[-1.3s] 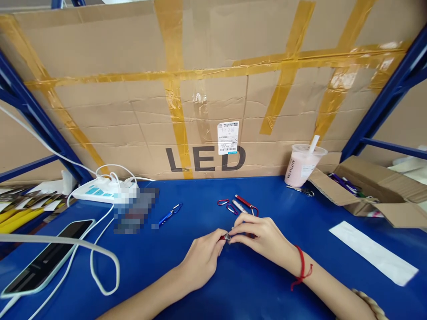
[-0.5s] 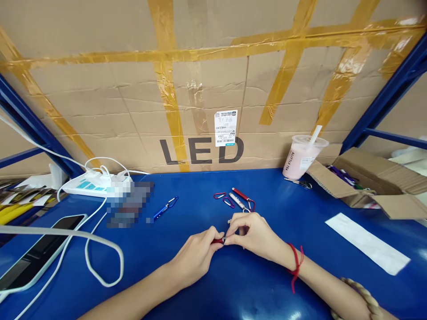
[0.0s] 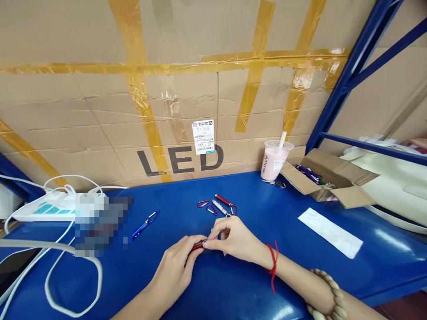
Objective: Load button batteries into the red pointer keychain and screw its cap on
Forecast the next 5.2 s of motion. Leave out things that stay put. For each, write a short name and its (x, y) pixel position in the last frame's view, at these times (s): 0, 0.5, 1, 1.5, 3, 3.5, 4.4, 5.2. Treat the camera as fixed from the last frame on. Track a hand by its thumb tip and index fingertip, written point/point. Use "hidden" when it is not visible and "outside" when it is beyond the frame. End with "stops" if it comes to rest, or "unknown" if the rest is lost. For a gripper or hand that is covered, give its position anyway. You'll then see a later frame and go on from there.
red pointer keychain body: (197, 245) (196, 235) (198, 240) (199, 243) (193, 249) (194, 248) (189, 239) (194, 249)
small silver end cap: (204, 243) (203, 233) (204, 238) (202, 242) (197, 246) (198, 246) (198, 235) (203, 246)
left hand: (199, 247)/(208, 239) (195, 238)/(202, 231) (199, 239)/(206, 236) (198, 246)/(205, 242) (192, 250)/(194, 252) (194, 248)/(195, 252) (196, 237)/(199, 235) (199, 250)/(198, 252)
right hand: (202, 250)/(206, 246) (204, 244)/(205, 233) (205, 240)/(205, 235) (203, 245)/(205, 242) (194, 245)/(202, 249) (193, 244)/(202, 248) (199, 234)/(203, 237) (200, 244)/(206, 246)

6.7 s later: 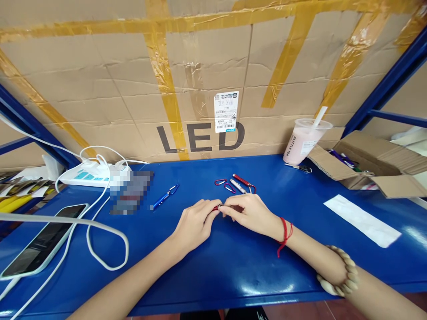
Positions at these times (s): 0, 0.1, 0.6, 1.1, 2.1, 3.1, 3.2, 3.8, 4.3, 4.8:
left hand: (217, 209)/(222, 207) (215, 208)/(221, 205) (216, 209)/(221, 208) (216, 212)/(220, 214) (218, 214)/(221, 217) (218, 213)/(222, 213) (217, 211)/(221, 210) (218, 212)/(222, 211) stops
right hand: (220, 208)/(226, 216) (219, 208)/(224, 208) (223, 209)/(221, 206) (222, 211)/(222, 210) (221, 213)/(223, 213) (219, 207)/(223, 209) (219, 205)/(222, 209) (220, 204)/(221, 207) (219, 208)/(221, 208) (222, 216)/(225, 212)

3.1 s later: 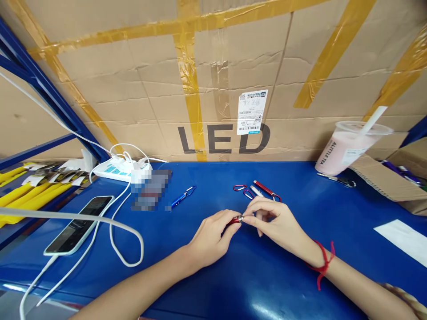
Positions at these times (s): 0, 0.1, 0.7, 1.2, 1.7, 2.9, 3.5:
red pointer keychain body: (234, 220) (232, 219) (234, 220) (232, 220) (237, 220) (240, 225) (240, 228)
small silver end cap: (241, 219) (240, 217) (241, 217) (240, 217) (244, 220) (246, 224) (247, 225)
left hand: (238, 224)/(243, 224) (237, 221)/(241, 220) (239, 223)/(243, 222) (238, 222)/(241, 222) (238, 224)/(243, 225) (243, 229)/(247, 232) (243, 232)/(248, 232)
right hand: (241, 218)/(244, 220) (241, 216)/(243, 219) (242, 215)/(243, 218) (241, 219)/(242, 219) (244, 229)/(247, 224) (246, 231)/(248, 227) (246, 233)/(249, 230)

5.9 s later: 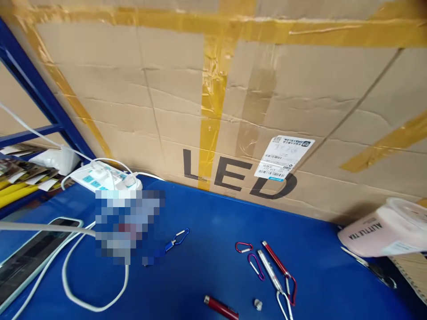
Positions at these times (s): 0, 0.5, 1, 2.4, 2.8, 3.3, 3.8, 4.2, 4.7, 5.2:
red pointer keychain body: (222, 308) (222, 308) (222, 308) (239, 309) (244, 317) (229, 287) (247, 318) outside outside outside

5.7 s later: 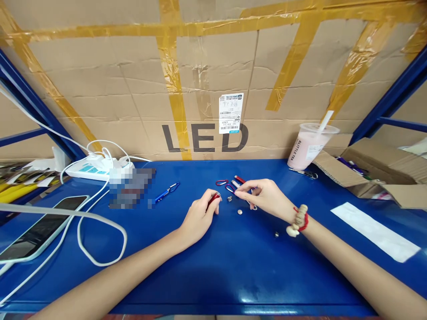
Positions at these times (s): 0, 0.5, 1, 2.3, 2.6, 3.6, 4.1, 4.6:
red pointer keychain body: (214, 198) (212, 199) (214, 199) hidden hidden (248, 188) (240, 206) (223, 204)
silver button battery: (276, 235) (271, 236) (265, 238) (236, 216) (234, 211) stops
left hand: (219, 197)/(220, 201) (220, 197)/(219, 201) (221, 199)/(220, 202) (209, 204)/(224, 203) (208, 203)/(225, 201) (227, 209)/(216, 187) (218, 197)/(219, 191) (228, 204)/(226, 202)
right hand: (235, 194)/(237, 196) (275, 242)/(265, 226) (267, 243)/(262, 240) (239, 216)/(235, 217) (235, 213)/(229, 209) (238, 196)/(237, 192) (233, 196)/(246, 207) (227, 196)/(225, 196)

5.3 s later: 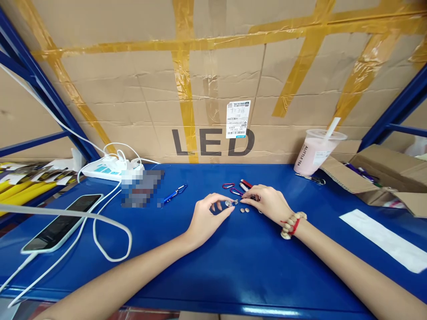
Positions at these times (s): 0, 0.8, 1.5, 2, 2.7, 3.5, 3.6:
silver button battery: (242, 211) (236, 205) (236, 207) (236, 204) (237, 201) (230, 206) (229, 206)
right hand: (243, 199)/(243, 200) (238, 206)/(235, 206) (238, 210)/(235, 210) (238, 215)/(237, 209) (245, 201)/(241, 200) (248, 214)/(244, 207) (248, 213)/(246, 210)

